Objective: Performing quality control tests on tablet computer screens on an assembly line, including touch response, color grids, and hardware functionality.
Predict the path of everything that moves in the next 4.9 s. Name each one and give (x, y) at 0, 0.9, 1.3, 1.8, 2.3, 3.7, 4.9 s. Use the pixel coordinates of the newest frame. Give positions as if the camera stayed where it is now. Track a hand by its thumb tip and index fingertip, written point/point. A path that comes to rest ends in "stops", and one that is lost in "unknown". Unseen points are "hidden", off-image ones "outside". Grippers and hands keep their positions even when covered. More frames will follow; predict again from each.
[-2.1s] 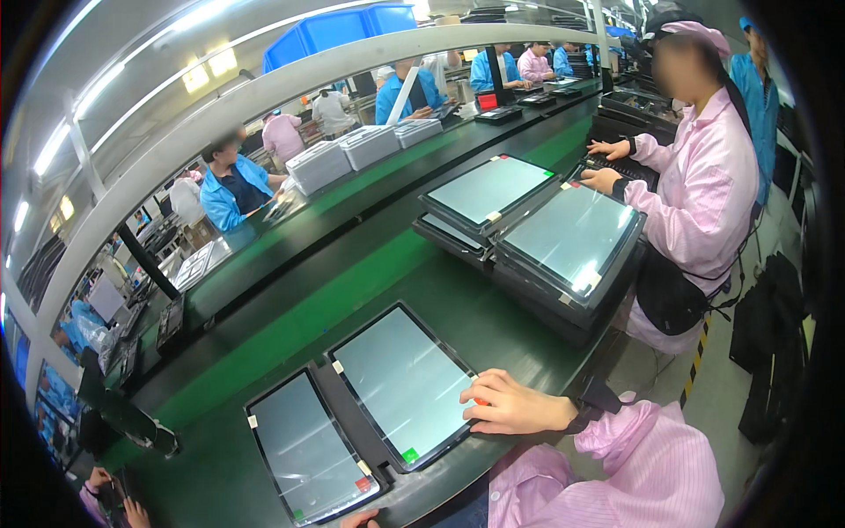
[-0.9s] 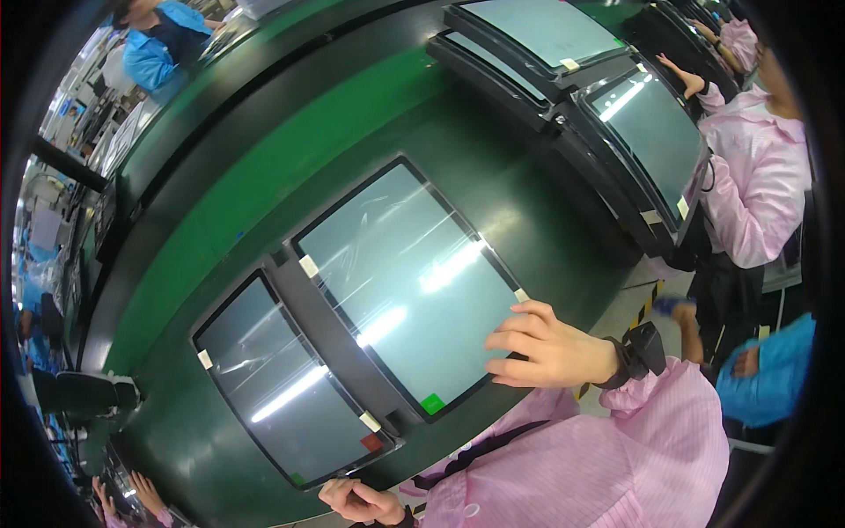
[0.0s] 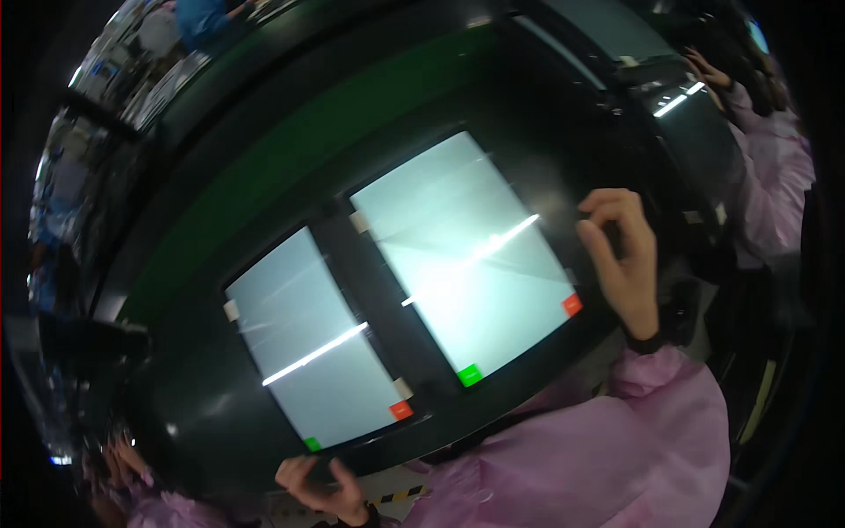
left hand: (330, 461)/(303, 460) (370, 399)/(370, 387) (370, 412)/(364, 406) (313, 466)/(296, 444) (259, 388)/(233, 365) (244, 362)/(221, 336) (313, 396)/(300, 372)
right hand: (584, 228)/(594, 226) (578, 299)/(578, 290) (571, 313)/(565, 305) (537, 354)/(505, 344) (496, 242)/(462, 212) (465, 217)/(430, 187) (496, 271)/(467, 247)

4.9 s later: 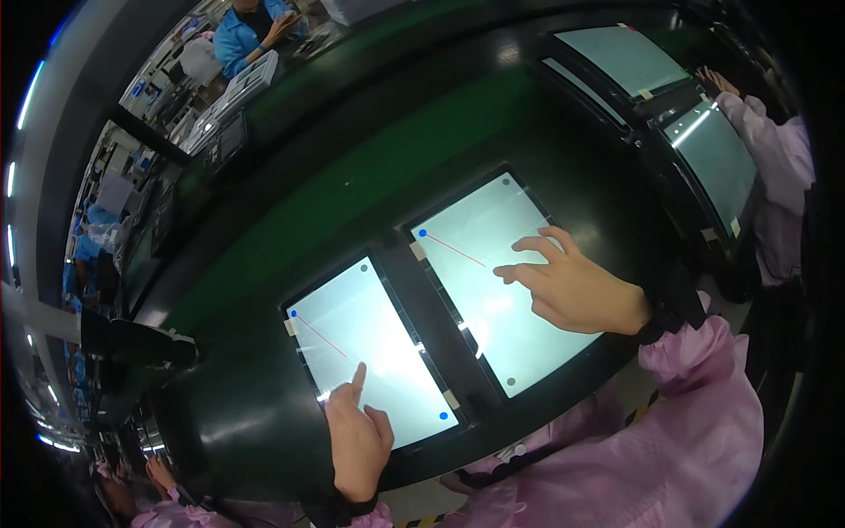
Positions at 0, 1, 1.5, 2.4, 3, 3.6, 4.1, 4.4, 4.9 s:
left hand: (364, 412)/(354, 389) (435, 448)/(430, 414) (322, 352)/(308, 318) (351, 356)/(347, 322) (361, 471)/(354, 436) (361, 467)/(348, 448) (343, 355)/(335, 322) (352, 314)/(349, 276) (354, 432)/(346, 395)
right hand: (534, 297)/(509, 277) (618, 340)/(598, 316) (561, 224)/(533, 196) (545, 265)/(524, 241) (546, 403)/(513, 375) (551, 407)/(519, 380) (599, 357)/(585, 331) (610, 355)/(599, 327) (600, 367)/(584, 346)

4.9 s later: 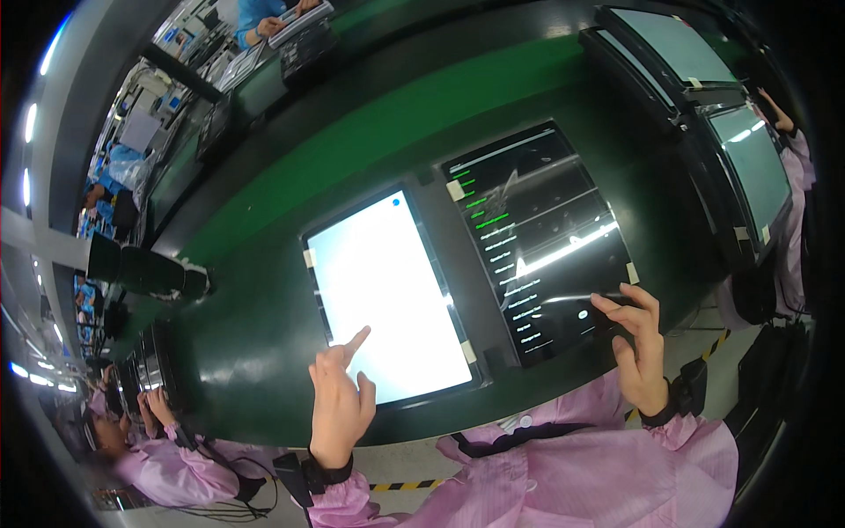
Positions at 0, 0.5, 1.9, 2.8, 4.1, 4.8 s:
left hand: (359, 380)/(356, 338) (362, 437)/(347, 414) (383, 243)/(383, 207) (332, 371)/(317, 336) (396, 248)/(389, 207) (404, 330)/(400, 283)
right hand: (620, 346)/(609, 319) (608, 350)/(594, 325) (487, 199)/(469, 166) (618, 239)/(604, 204) (487, 212)/(459, 172) (542, 254)/(522, 211)

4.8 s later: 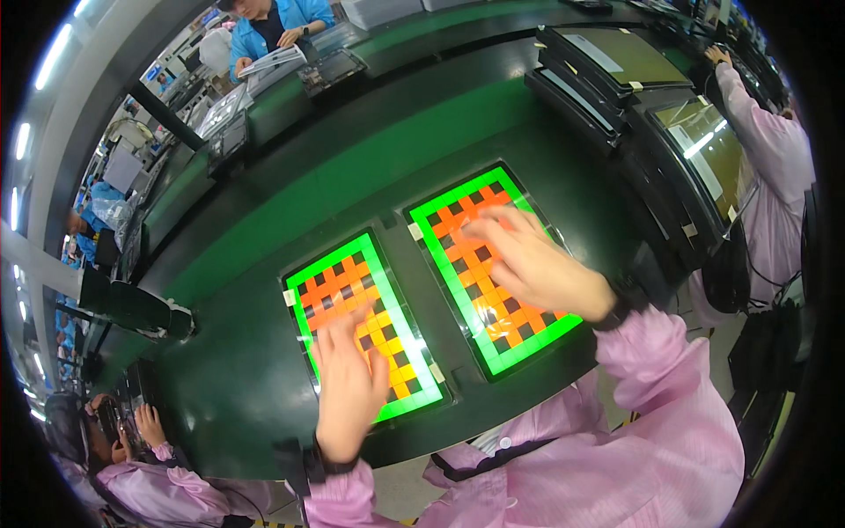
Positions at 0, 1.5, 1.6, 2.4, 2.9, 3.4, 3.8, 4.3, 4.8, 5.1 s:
left hand: (377, 357)/(370, 314) (371, 409)/(351, 377) (357, 414)/(334, 385) (311, 356)/(299, 321) (360, 465)/(339, 435) (339, 363)/(335, 326) (349, 378)/(343, 338) (389, 447)/(392, 408) (359, 428)/(358, 396) (392, 395)/(393, 355)
right hand: (494, 278)/(473, 242) (533, 327)/(513, 295) (543, 320)/(526, 285) (586, 275)/(560, 239) (470, 235)/(454, 215) (524, 293)/(502, 264) (549, 307)/(528, 280) (524, 219)/(495, 194) (579, 355)/(555, 315) (574, 337)/(546, 305)

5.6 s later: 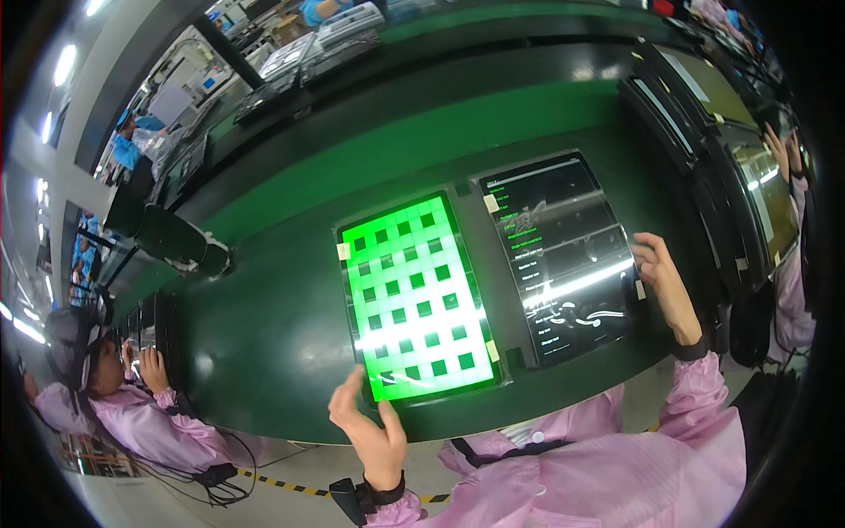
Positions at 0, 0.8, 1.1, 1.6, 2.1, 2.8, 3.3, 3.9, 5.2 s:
black tray holding two tablets: (491, 275) (244, 333) stops
black tray holding two tablets: (726, 127) (726, 127) (726, 127) (734, 144) (736, 151) (605, 234) (500, 278) stops
left hand: (380, 407)/(354, 380) (448, 367)/(426, 340) (587, 370)/(602, 344) (726, 261)/(721, 260) (718, 262)/(710, 266) (357, 258)/(395, 256) (353, 231)/(372, 229) (421, 270)/(442, 237) (365, 344)/(355, 310)
right hand: (649, 269)/(635, 239) (617, 329)/(610, 304) (768, 313)/(770, 296) (770, 308)/(769, 293) (752, 322)/(748, 309) (696, 372)/(637, 332) (528, 418)/(499, 412) (611, 216)/(590, 187) (600, 258)/(582, 225)

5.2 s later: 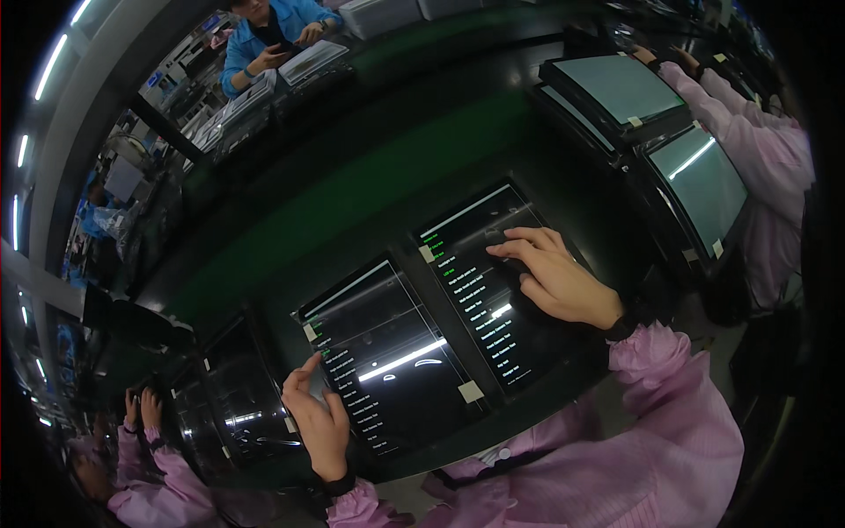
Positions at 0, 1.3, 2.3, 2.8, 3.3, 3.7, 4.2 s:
black tray holding two tablets: (657, 127) (641, 136) (464, 328) (448, 303) (437, 305) stops
left hand: (321, 397)/(304, 369) (675, 294)/(657, 267) (309, 424)/(326, 392) (277, 397)/(274, 374) (297, 441)/(309, 404) (391, 454)/(364, 445) (404, 447)/(387, 437)
right hand: (527, 279)/(502, 251) (748, 210)/(737, 200) (678, 315)/(636, 289) (649, 266)/(623, 256) (622, 272)/(604, 255) (571, 370)/(574, 359) (616, 255)/(622, 252)

